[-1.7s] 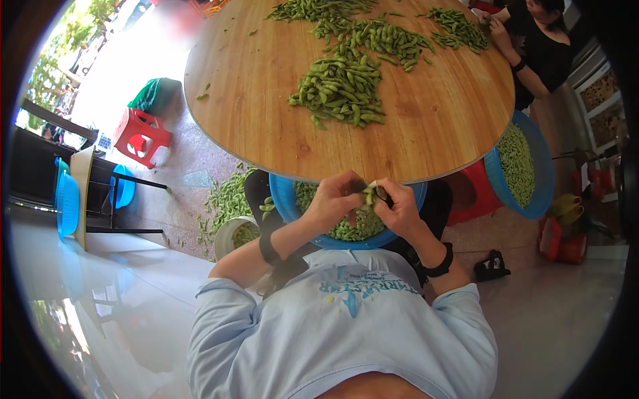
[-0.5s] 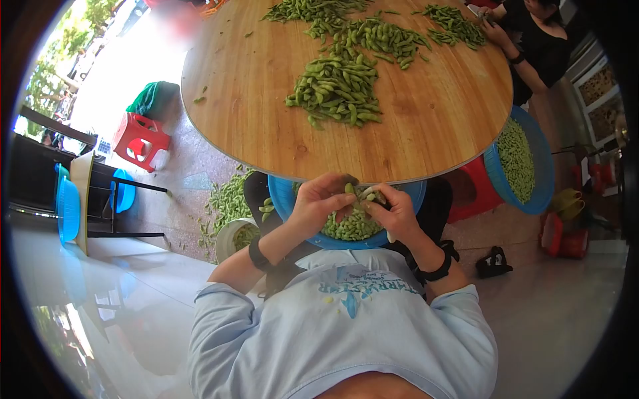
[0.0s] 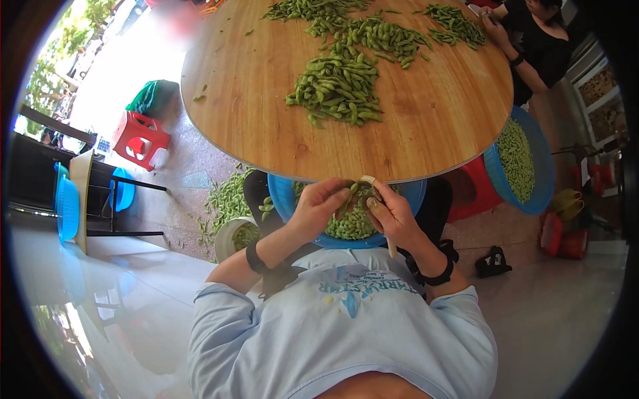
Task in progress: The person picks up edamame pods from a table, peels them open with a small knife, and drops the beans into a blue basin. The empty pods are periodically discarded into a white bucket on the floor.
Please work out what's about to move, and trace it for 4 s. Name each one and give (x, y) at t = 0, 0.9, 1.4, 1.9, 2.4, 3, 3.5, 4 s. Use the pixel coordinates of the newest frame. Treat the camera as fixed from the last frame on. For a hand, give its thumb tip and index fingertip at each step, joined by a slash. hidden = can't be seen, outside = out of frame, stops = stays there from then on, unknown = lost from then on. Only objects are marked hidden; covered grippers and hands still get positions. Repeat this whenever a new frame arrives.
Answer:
small knife with cream handle: (386, 227) (381, 235) (381, 233) (376, 213) (365, 220) (384, 195) (404, 186) (403, 186)
handful of green edamame pods: (351, 194) (356, 196) (357, 193) (360, 202) (353, 212) hidden hidden hidden
left hand: (347, 192)/(355, 188) (349, 201)/(354, 194) (348, 195)/(352, 189) (351, 200)/(351, 200) (351, 215)/(350, 219) (291, 201)/(298, 197) (302, 193)/(309, 190) (223, 201)/(222, 201)
right hand: (367, 207)/(363, 189) (369, 205)/(354, 185) (367, 205)/(355, 186) (363, 211)/(362, 198) (362, 217)/(358, 205) (369, 193)/(368, 181) (390, 153)/(387, 150) (391, 156)/(386, 145)

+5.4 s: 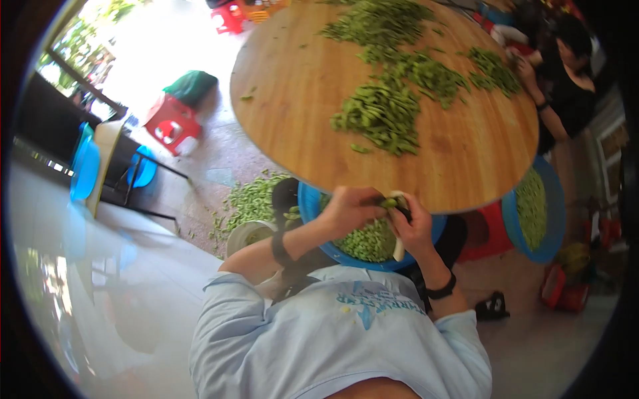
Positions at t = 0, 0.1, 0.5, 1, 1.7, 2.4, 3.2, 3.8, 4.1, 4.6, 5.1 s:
small knife with cream handle: (402, 231) (402, 233) (401, 239) (404, 239) (409, 249) (409, 250) (405, 246) (409, 231) (403, 233) (413, 232) (398, 239)
handful of green edamame pods: (388, 203) (390, 206) (393, 211) (393, 211) (396, 201) (396, 205) (396, 200) (397, 214) hidden hidden hidden
small bunch of green edamame pods: (359, 149) (359, 149) (359, 149) (359, 149) (359, 149) (359, 149) (359, 149) (359, 149) (359, 149) (371, 170) (384, 195)
left hand: (380, 209)/(381, 204) (381, 214)/(381, 209) (386, 212)/(386, 206) (386, 217)/(386, 210) (390, 208)/(391, 206) (385, 208)/(384, 206) (385, 204)/(384, 207) (375, 226)/(390, 208) (304, 215)/(306, 205) (362, 153)/(356, 144) (379, 197)/(378, 181)
right hand: (391, 211)/(392, 198) (392, 214)/(392, 201) (397, 217)/(396, 205) (397, 218)/(397, 208) (408, 214)/(392, 199) (406, 215)/(393, 207) (400, 217)/(394, 205) (397, 223)/(405, 207) (400, 234)/(399, 215) (407, 209)/(406, 190) (397, 203)/(383, 187)

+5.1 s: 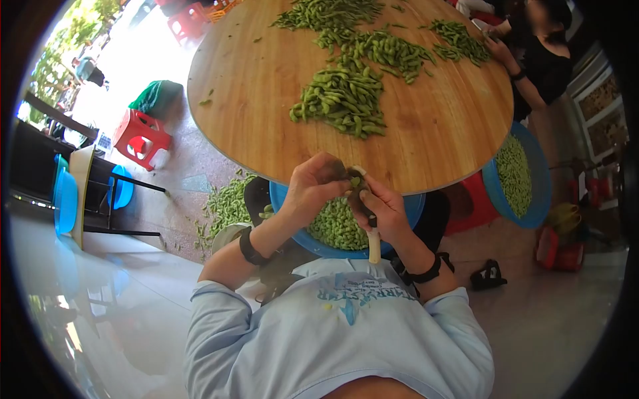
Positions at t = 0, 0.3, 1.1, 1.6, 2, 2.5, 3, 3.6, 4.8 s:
small knife with cream handle: (372, 227) (373, 231) (378, 201) (382, 225) (379, 225) (379, 232) (378, 236) (377, 207) (368, 214)
small bunch of green edamame pods: (353, 183) (353, 185) (355, 189) (363, 192) (359, 194) (356, 187) (354, 195) (360, 196) hidden
left hand: (347, 186)/(343, 170) (347, 185)/(340, 166) (354, 192)/(353, 179) (354, 200)/(359, 189) (359, 205)/(362, 191) (350, 194)/(352, 189) (348, 195)/(350, 188) (355, 194)/(357, 195) (326, 138)/(322, 135)
right hand: (366, 190)/(350, 175) (367, 195)/(352, 183) (365, 200)/(367, 184) (370, 199)/(364, 192) (368, 203)/(363, 196) (369, 201)/(354, 182) (363, 206)/(352, 187) (362, 204)/(366, 189) (369, 174)/(357, 155)

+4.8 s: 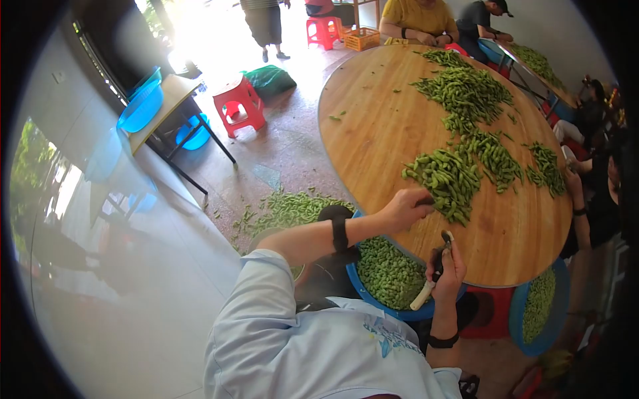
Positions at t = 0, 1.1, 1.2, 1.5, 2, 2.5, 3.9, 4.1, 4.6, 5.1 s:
small knife with cream handle: (431, 280) (434, 295) (435, 290) (430, 291) (443, 293) (437, 288) (435, 279) (432, 282) (435, 280) (444, 285)
handful of green edamame pods: (429, 201) (439, 250) (441, 245) (438, 246) (298, 125) (345, 140) hidden (426, 275) (422, 232) (427, 250)
left hand: (432, 208)/(429, 204) (431, 247)/(432, 247) (432, 246)/(433, 246) (428, 252)/(436, 242) (289, 119)/(293, 123) (338, 147)/(344, 141) (422, 278)/(419, 274) (418, 282)/(414, 277) (424, 230)/(428, 233) (427, 247)/(432, 242)
right hand: (449, 251)/(446, 232) (446, 260)/(437, 249) (448, 255)/(440, 249) (445, 254)/(436, 251) (459, 263)/(455, 254) (444, 261)/(448, 245) (430, 277)/(438, 268) (425, 280)/(433, 270) (425, 275)/(438, 263) (438, 265)/(443, 261)

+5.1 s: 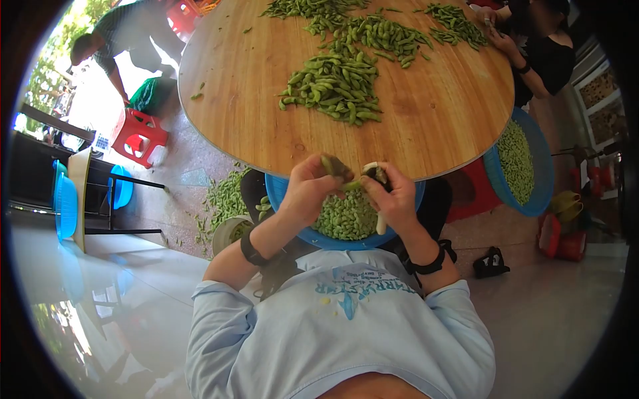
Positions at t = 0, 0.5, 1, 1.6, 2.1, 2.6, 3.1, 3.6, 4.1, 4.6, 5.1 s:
small knife with cream handle: (382, 202) (382, 222) (376, 224) (383, 224) (377, 216) (371, 192) (369, 198) (359, 209) (385, 202) (386, 203) (368, 205)
handful of green edamame pods: (339, 175) (348, 174) (348, 174) (349, 176) (355, 175) (353, 192) (353, 197) (351, 204) (366, 196) (361, 198) (286, 205)
left hand: (336, 171)/(340, 163) (345, 183)/(344, 176) (345, 182)/(340, 177) (346, 184)/(343, 172) (344, 176)/(347, 177) (351, 198)/(353, 188) (353, 202)/(357, 192) (348, 202)/(353, 193) (351, 207)/(360, 194) (353, 210)/(355, 195) (278, 213)/(273, 200)
right hand: (362, 184)/(366, 176) (370, 183)/(352, 171) (367, 186)/(350, 173) (373, 180)/(361, 178) (360, 185)/(357, 173) (363, 195)/(366, 177) (362, 200)/(365, 183) (362, 213)/(358, 200) (381, 205)/(380, 190) (379, 202)/(379, 191) (362, 206)/(360, 194)

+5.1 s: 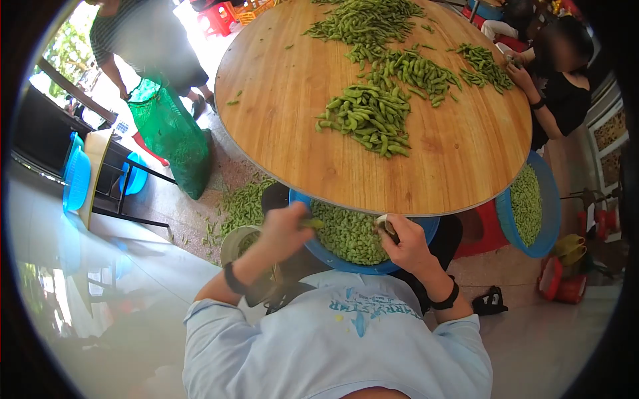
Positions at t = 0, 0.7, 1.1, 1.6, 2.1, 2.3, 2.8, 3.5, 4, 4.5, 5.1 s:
small knife with cream handle: (390, 232) (405, 226) (400, 231) (397, 236) (396, 239) (400, 246) (394, 247) (392, 217) (384, 234) (386, 233) (404, 237)
handful of green edamame pods: hidden (352, 106) (382, 170) (385, 184) (384, 193) (387, 199) (382, 199) (380, 211) (372, 229) (334, 228) hidden
left hand: (302, 229)/(299, 216) (351, 120)/(354, 111) (374, 180)/(374, 170) (376, 193)/(373, 180) (374, 195)/(372, 185) (376, 200)/(377, 192) (374, 209)/(377, 195) (376, 222)/(376, 216) (368, 235)/(375, 226) (330, 235)/(330, 228) (348, 130)/(350, 117)
right hand: (384, 233)/(384, 222) (401, 200)/(394, 187) (400, 193)/(387, 178) (394, 199)/(381, 180) (392, 204)/(382, 199) (396, 208)/(385, 198) (391, 209)/(383, 205) (386, 215)/(389, 198) (384, 232)/(383, 220) (381, 232)/(383, 221) (396, 214)/(390, 197)

